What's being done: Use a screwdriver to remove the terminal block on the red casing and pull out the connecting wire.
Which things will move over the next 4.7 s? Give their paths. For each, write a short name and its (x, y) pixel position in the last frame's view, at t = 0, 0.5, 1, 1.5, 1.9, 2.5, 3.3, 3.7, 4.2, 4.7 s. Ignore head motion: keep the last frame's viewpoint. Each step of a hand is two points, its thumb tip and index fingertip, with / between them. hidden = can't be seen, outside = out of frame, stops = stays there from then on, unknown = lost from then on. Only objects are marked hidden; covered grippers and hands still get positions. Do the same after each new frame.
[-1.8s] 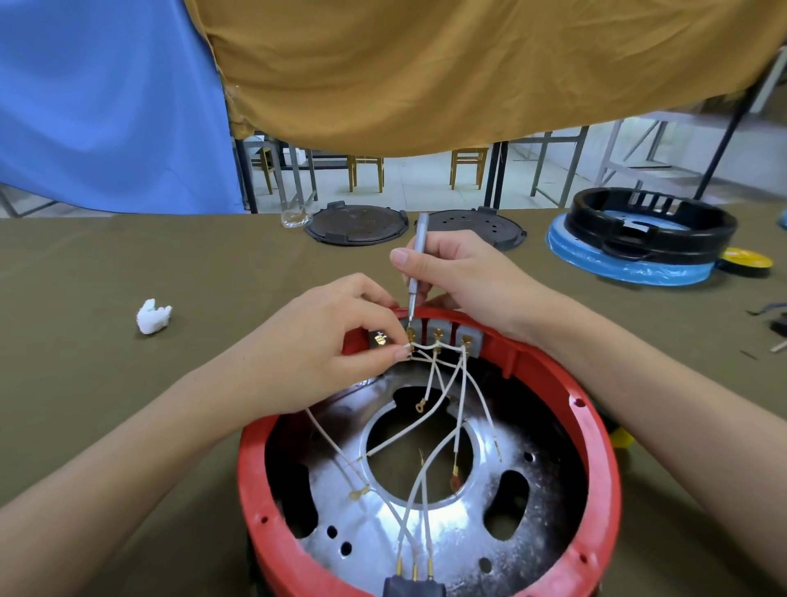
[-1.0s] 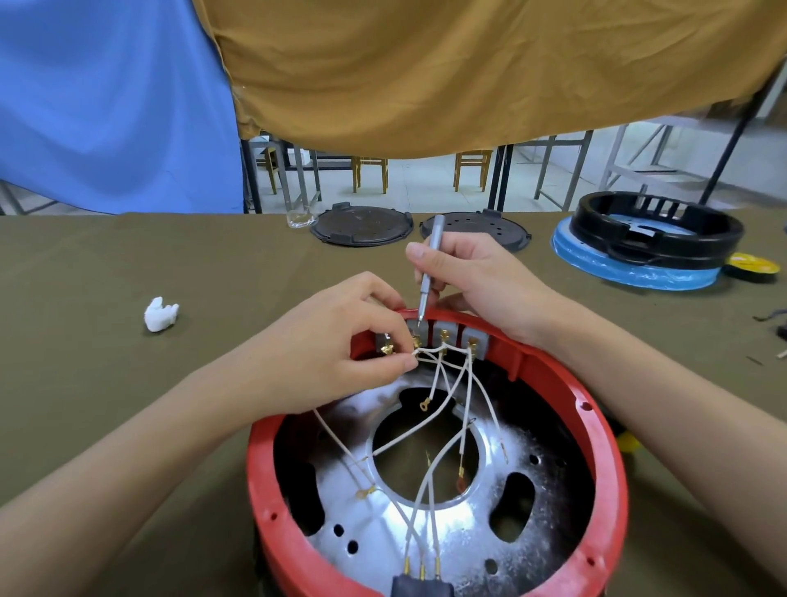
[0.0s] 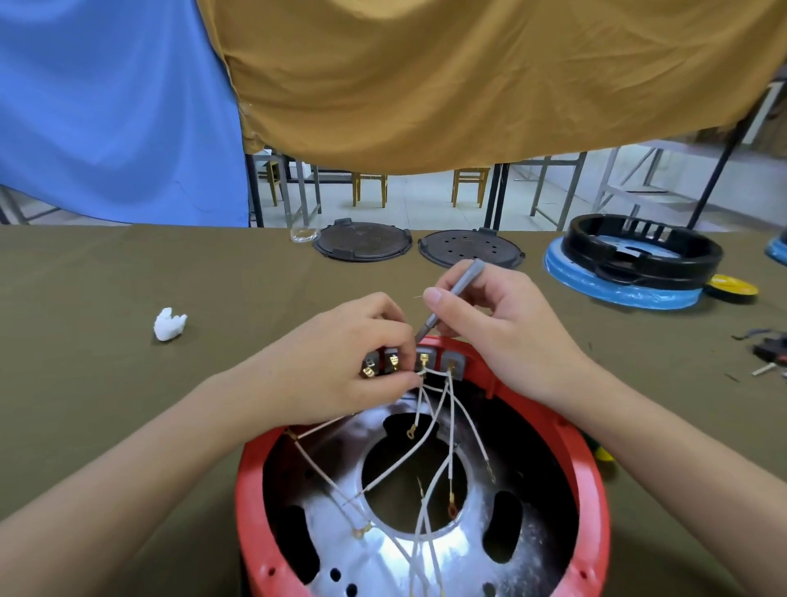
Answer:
gray precision screwdriver: (448, 299) (450, 303) (455, 305) (449, 301) (449, 315) (440, 310) stops
round red casing: (422, 486) (424, 488) (424, 488) (435, 505) stops
left hand: (424, 380)/(413, 375) (420, 385)/(415, 371) (424, 376)/(413, 380) (431, 396)/(409, 396) (430, 391)/(414, 395) (430, 397)/(422, 398) stops
right hand: (429, 290)/(436, 309) (430, 292)/(438, 310) (437, 285)/(444, 310) (430, 287)/(436, 306) (426, 303)/(437, 325) (413, 300)/(425, 316) (416, 298)/(423, 314) (418, 294)/(426, 314) (420, 292)/(426, 311) (417, 285)/(430, 323)

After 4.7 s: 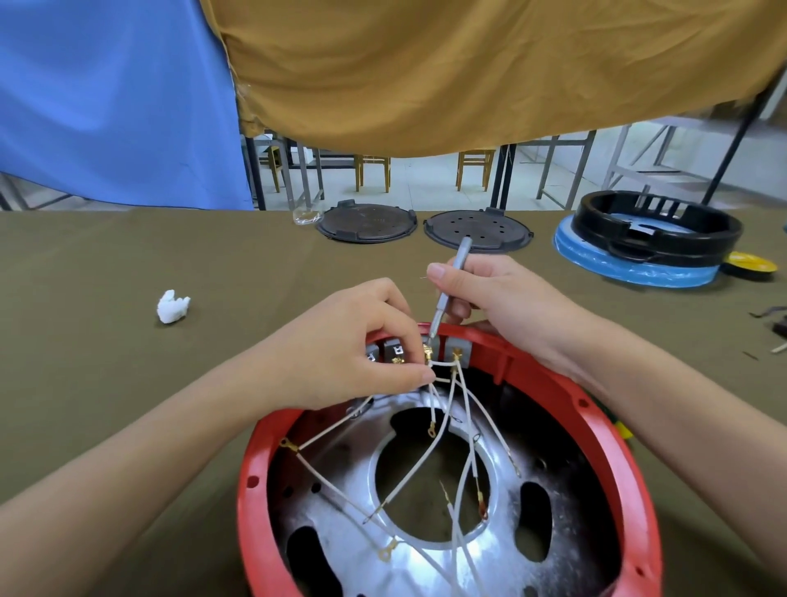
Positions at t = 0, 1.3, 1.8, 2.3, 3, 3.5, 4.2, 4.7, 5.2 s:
right hand: (424, 261)/(438, 300) (435, 260)/(439, 295) (411, 275)/(424, 300) (416, 262)/(429, 294) (419, 266)/(426, 292) (424, 262)/(432, 289) (410, 263)/(422, 303) (418, 261)/(430, 301) (418, 261)/(429, 301)

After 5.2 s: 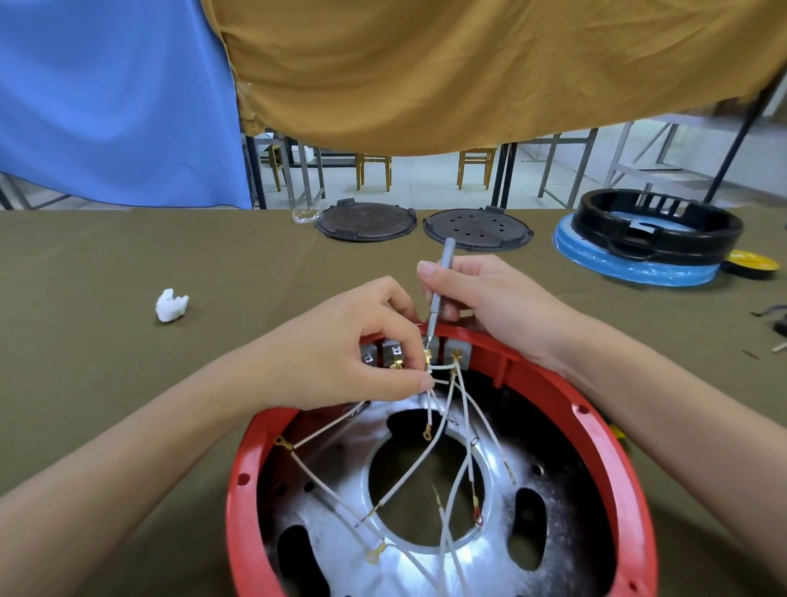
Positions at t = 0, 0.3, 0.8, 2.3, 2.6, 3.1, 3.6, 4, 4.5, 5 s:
gray precision screwdriver: (439, 293) (439, 285) (442, 285) (441, 285) (446, 285) (436, 299) (441, 289) (458, 269) (481, 303) (465, 292)
white connecting wire with brass terminals: (461, 385) (461, 384) (461, 384) (462, 385) (461, 386) (460, 385) (460, 386) (458, 384) (451, 382) (436, 373)
round red casing: (440, 487) (440, 488) (440, 487) (438, 490) (439, 490) (437, 490) (437, 489) (440, 489) (429, 490) (424, 478)
left hand: (437, 384)/(427, 385) (434, 381)/(424, 382) (436, 382)/(421, 382) (436, 384)/(421, 387) (434, 383)/(421, 389) (437, 385)/(424, 389) (436, 385)/(425, 389) (434, 379)/(440, 348) (433, 379)/(442, 370) (423, 358)/(420, 361)
right hand: (415, 260)/(426, 300) (413, 262)/(427, 295) (417, 260)/(430, 299) (416, 263)/(428, 298) (421, 256)/(436, 299) (409, 272)/(423, 307) (417, 262)/(426, 299) (434, 246)/(438, 283) (455, 289)/(462, 316) (445, 270)/(454, 301)

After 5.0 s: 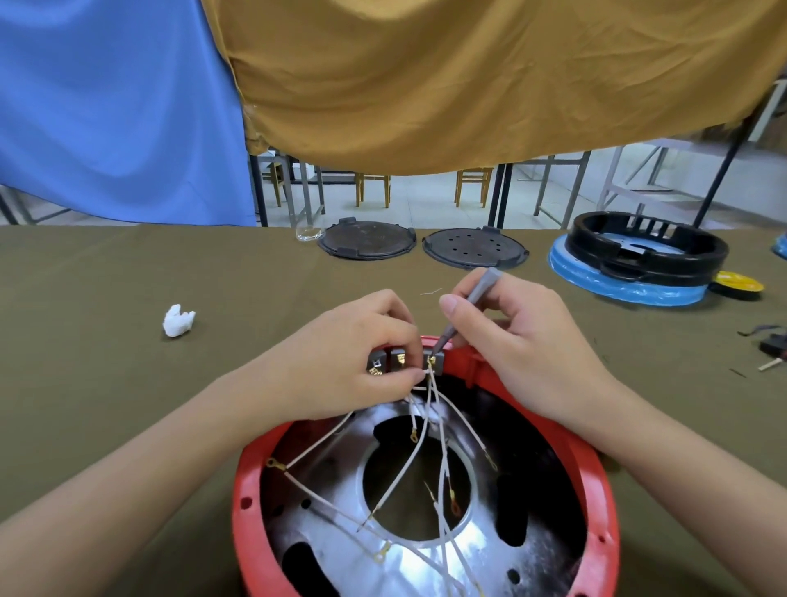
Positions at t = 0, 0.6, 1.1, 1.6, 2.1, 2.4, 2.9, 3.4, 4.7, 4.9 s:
gray precision screwdriver: (464, 311) (444, 305) (454, 301) (447, 299) (442, 315) (436, 312) (450, 302) (436, 306) (462, 301) (455, 302)
right hand: (446, 291)/(454, 320) (418, 292)/(432, 317) (430, 287)/(441, 312) (421, 287)/(434, 310) (416, 311)/(431, 331) (408, 304)/(427, 327) (425, 290)/(437, 314) (407, 300)/(427, 324) (437, 285)/(439, 307) (427, 293)/(441, 315)

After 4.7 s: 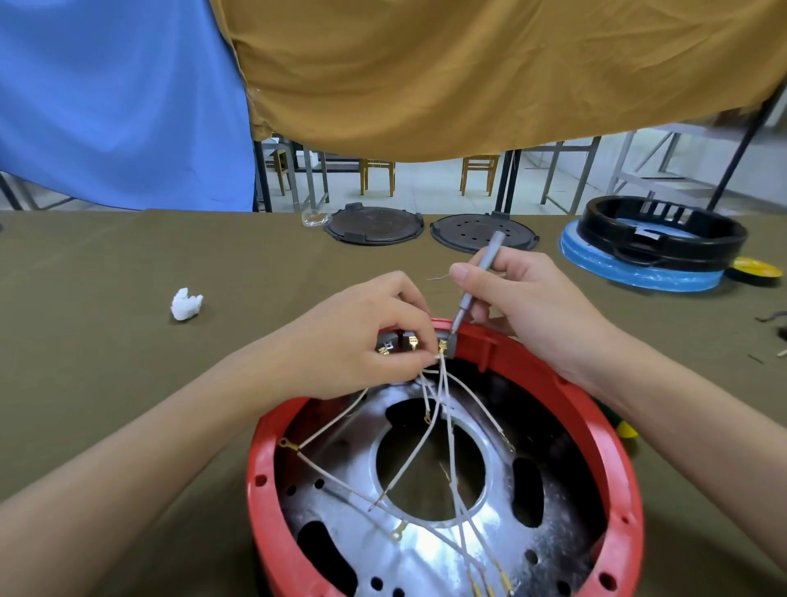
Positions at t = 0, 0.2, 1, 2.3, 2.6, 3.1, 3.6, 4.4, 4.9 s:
gray precision screwdriver: (476, 282) (470, 283) (473, 280) (468, 286) (468, 280) (476, 285) (466, 294) (470, 293) (499, 242)
white connecting wire with brass terminals: (445, 378) (443, 376) (447, 375) (451, 375) (451, 376) (455, 377) (449, 383) (449, 378) (452, 296)
left hand: (435, 358)/(442, 362) (436, 359)/(443, 362) (435, 359)/(442, 363) (438, 360)/(443, 365) (436, 361)/(442, 364) (437, 361)/(445, 364) (436, 365)/(443, 367) (436, 362)/(443, 367) (428, 309)/(428, 317)
right hand: (450, 265)/(452, 289) (441, 273)/(455, 296) (445, 263)/(451, 287) (444, 263)/(449, 294) (444, 266)/(451, 287) (453, 261)/(459, 292) (442, 270)/(455, 303) (450, 261)/(461, 302) (490, 226)/(469, 255)

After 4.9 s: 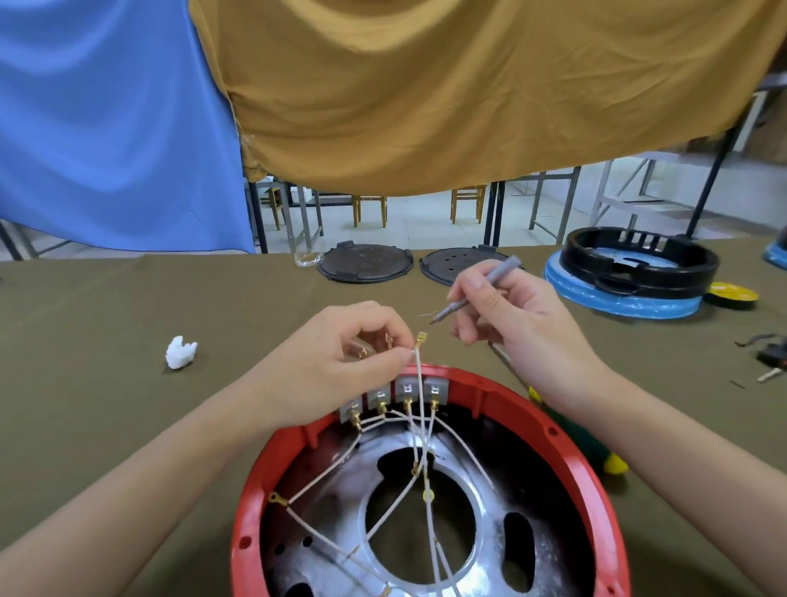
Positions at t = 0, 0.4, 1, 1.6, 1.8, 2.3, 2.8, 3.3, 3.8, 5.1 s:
gray precision screwdriver: (476, 288) (445, 316) (432, 331) (479, 270) (509, 276) (492, 290) (474, 304) (457, 318) (467, 297) (468, 325)
white connecting wire with brass terminals: (418, 364) (424, 349) (407, 384) (484, 328) (529, 311) (583, 354) (592, 383) (592, 383) (592, 383) hidden
round red casing: (429, 512) (429, 512) (429, 512) (429, 512) (418, 512) (423, 482) (428, 477) (439, 468) (410, 452) (482, 480)
left hand: (412, 354)/(412, 362) (409, 332)/(412, 330) (389, 351)/(388, 351) (407, 332)/(393, 285) (373, 401)/(374, 381) (397, 358)/(394, 343) (337, 364)/(364, 362) (327, 389)/(340, 378) (317, 381)/(333, 363) (367, 405)/(407, 358)
right hand: (466, 274)/(449, 300) (400, 337)/(411, 316) (392, 361)/(403, 333) (462, 288)/(472, 275) (505, 293)/(508, 279) (575, 342)/(572, 333) (540, 281)/(527, 278) (455, 348)/(435, 314) (448, 336)/(447, 292) (449, 335)/(443, 329)

